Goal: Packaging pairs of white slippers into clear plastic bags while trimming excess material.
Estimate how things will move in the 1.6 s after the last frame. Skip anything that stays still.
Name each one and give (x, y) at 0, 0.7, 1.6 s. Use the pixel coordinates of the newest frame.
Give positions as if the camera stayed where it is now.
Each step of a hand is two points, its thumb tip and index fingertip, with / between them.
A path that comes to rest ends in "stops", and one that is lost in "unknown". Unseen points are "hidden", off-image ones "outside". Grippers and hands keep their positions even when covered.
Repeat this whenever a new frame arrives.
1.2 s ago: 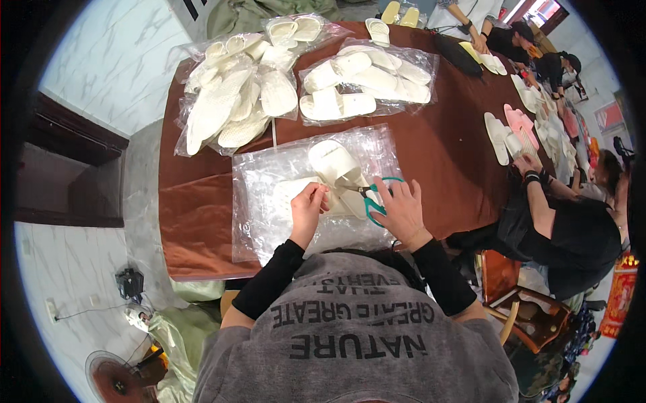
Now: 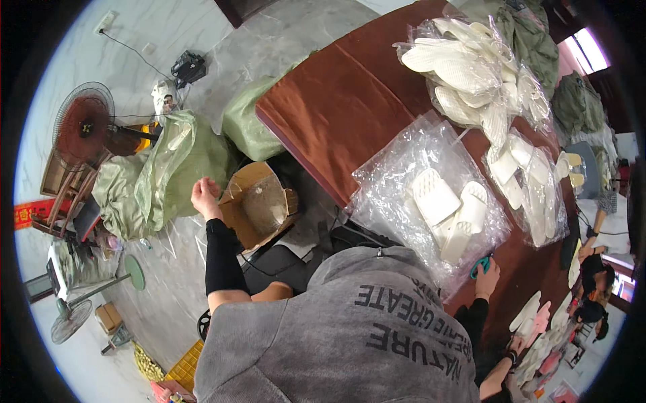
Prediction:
left hand: (203, 178)/(208, 176) (400, 158)/(413, 146) (445, 319)/(449, 318)
right hand: (479, 263)/(491, 255) (476, 317)/(482, 317) (380, 340)/(382, 352)

